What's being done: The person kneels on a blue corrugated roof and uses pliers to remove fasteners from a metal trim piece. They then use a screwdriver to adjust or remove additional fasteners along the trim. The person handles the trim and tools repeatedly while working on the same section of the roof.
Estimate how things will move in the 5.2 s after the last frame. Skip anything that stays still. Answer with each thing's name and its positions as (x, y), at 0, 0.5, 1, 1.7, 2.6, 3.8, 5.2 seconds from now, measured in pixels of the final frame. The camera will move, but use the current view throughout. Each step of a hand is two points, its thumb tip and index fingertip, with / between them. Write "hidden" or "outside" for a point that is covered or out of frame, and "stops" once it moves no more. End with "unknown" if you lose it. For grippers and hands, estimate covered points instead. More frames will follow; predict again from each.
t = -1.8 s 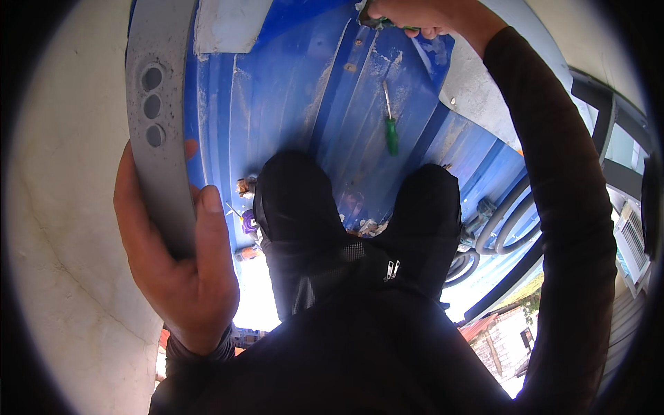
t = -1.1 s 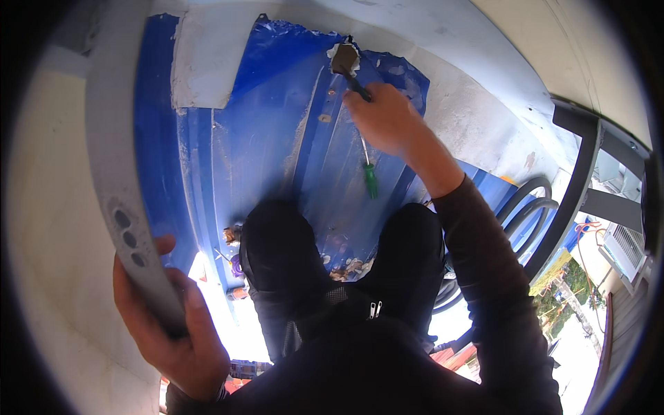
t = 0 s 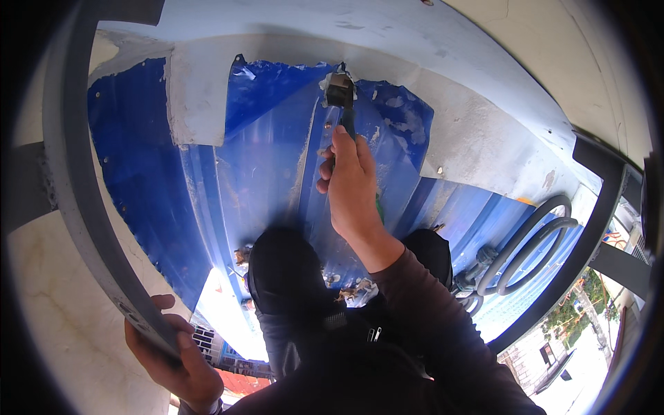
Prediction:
green-handled pliers: (348, 122) (343, 120) (339, 112) (349, 128) (351, 95) (375, 59) (362, 122)
left hand: (179, 335)/(137, 298) (172, 325)/(134, 289) (186, 321)/(132, 285) (182, 321)/(135, 284) (195, 330)/(143, 287) (196, 325)/(140, 284) (184, 318)/(131, 287)
right hand: (332, 132)/(327, 146) (333, 111)/(331, 132) (323, 118)/(325, 132) (334, 116)/(335, 126) (335, 101)/(348, 111) (347, 57)/(350, 66) (352, 107)/(357, 112)

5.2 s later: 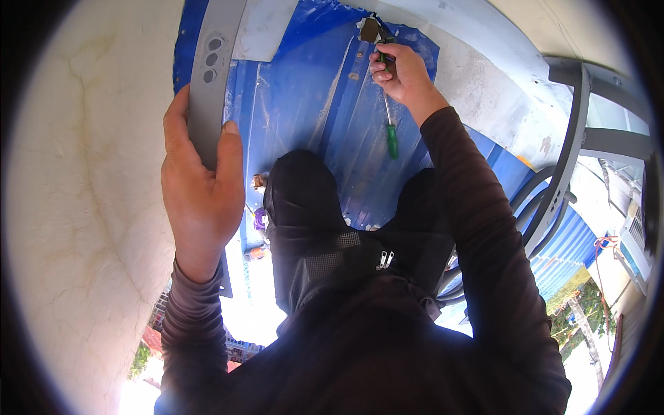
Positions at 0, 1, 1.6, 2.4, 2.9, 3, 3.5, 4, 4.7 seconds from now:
green-handled pliers: (386, 57) (386, 53) (391, 43) (370, 61) (386, 55) (389, 55) (381, 57) (391, 47) (374, 86)
left hand: (227, 124)/(190, 85) (396, 47)/(393, 66) (408, 54)/(391, 74) (359, 50)/(369, 55) (407, 63)/(378, 72) (412, 64)/(381, 72) (383, 47)/(379, 67) (421, 55)/(387, 65) (374, 86)/(361, 86)
right hand: (379, 44)/(382, 50) (399, 46)/(386, 53) (405, 56)/(394, 53) (386, 50)/(366, 53) (399, 58)/(383, 55) (403, 59)/(385, 55) (384, 46)/(364, 48) (400, 46)/(386, 45) (373, 87)/(364, 96)

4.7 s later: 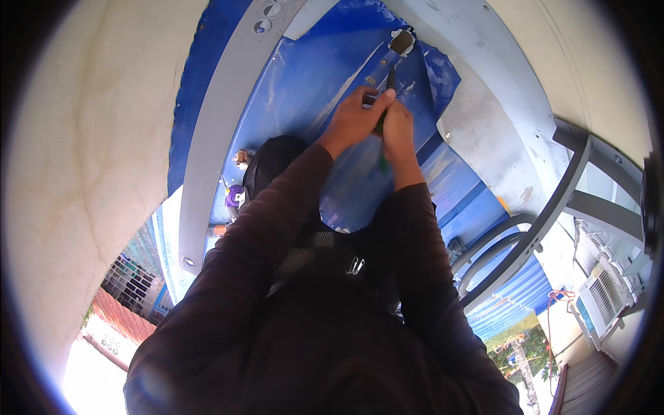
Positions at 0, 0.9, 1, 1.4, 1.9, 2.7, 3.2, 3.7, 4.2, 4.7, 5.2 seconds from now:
green-handled pliers: (387, 95) (346, 131) (352, 125) (361, 147) (361, 147) (361, 147) (361, 125) (383, 108) (405, 73) (419, 57) (420, 56)
adjustable wrench with orange and black handle: hidden hidden hidden hidden hidden (407, 259) (406, 282) (486, 333) (525, 321) (495, 115) hidden
left hand: (389, 95)/(373, 92) (350, 139)/(342, 128) (349, 135)/(344, 118) (299, 155)/(302, 140) (237, 219)/(231, 212) (349, 166)/(340, 149) (357, 146)/(338, 127) (390, 108)/(387, 107) (401, 63)/(411, 73) (424, 62)/(424, 61) (439, 64)/(435, 68)
right hand: (386, 96)/(373, 102) (327, 228)/(334, 215) (346, 252)/(351, 237) (423, 271)/(424, 267) (415, 256)/(413, 256) (402, 259)/(405, 259) (403, 279)/(407, 277) (501, 352)/(498, 340) (513, 317)/(531, 280) (501, 136)/(491, 113) (406, 8)/(378, 1)

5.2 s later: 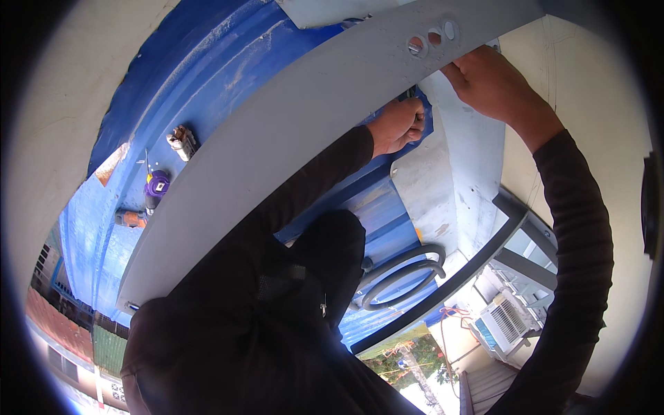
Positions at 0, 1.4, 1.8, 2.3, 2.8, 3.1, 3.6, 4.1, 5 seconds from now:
green-handled pliers: (408, 96) hidden (416, 111) (410, 95) (411, 94) (408, 93) (405, 102) (404, 95) (408, 125)
adjustable wrench with orange and black handle: hidden hidden hidden (451, 77) (446, 66) (442, 74) (440, 69) (445, 68) (458, 75)
left hand: (423, 111)/(417, 113) (430, 117)/(423, 118) (430, 116)/(419, 116) (420, 110)/(412, 110) (417, 112)/(408, 110) (412, 111)/(405, 111) (412, 117)/(406, 116) (409, 114)/(406, 113) (421, 145)/(417, 147)
right hand: (442, 62)/(419, 41) (461, 74)/(432, 57) (446, 87)/(422, 69) (458, 86)/(439, 62) (450, 75)/(435, 54) (446, 84)/(433, 67) (443, 80)/(424, 63) (452, 78)/(432, 59) (470, 99)/(456, 76)

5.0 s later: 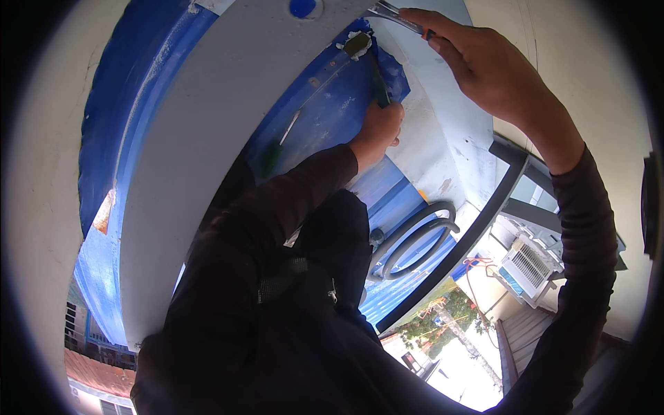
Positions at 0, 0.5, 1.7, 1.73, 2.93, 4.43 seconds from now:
green-handled pliers: (381, 91) (365, 87) (304, 152) (302, 152) (343, 250) (289, 141)
adjustable wrench with orange and black handle: (417, 27) (470, 216) (419, 271) (409, 268) (325, 287) (360, 184)
left hand: (400, 108)/(396, 111) (378, 97)/(373, 102) (300, 173)/(283, 147) (297, 172)/(281, 146) (354, 252)/(353, 255) (188, 257)/(110, 215)
right hand: (437, 50)/(415, 29) (485, 259)/(495, 232) (414, 286)/(415, 279) (405, 283)/(405, 275) (322, 306)/(331, 287) (299, 133)/(298, 138)

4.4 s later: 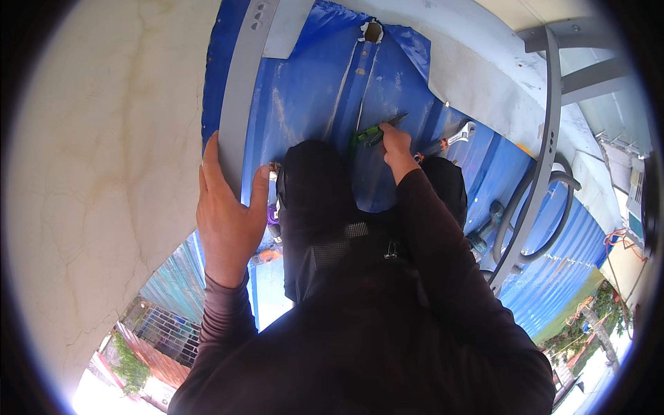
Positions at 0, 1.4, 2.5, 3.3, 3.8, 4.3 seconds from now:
green-handled pliers: (376, 132) (397, 37) (398, 30) (378, 51) (380, 49) (385, 48)
left hand: (262, 167)/(214, 134) (260, 180)/(215, 150) (265, 183)/(220, 152) (262, 182)/(217, 152) (245, 185)/(214, 159) (243, 189)/(215, 165)
right hand: (381, 122)/(385, 129) (408, 48)/(407, 43) (412, 35)/(413, 26) (378, 41)/(371, 44) (376, 40)/(375, 47) (383, 36)/(382, 45)

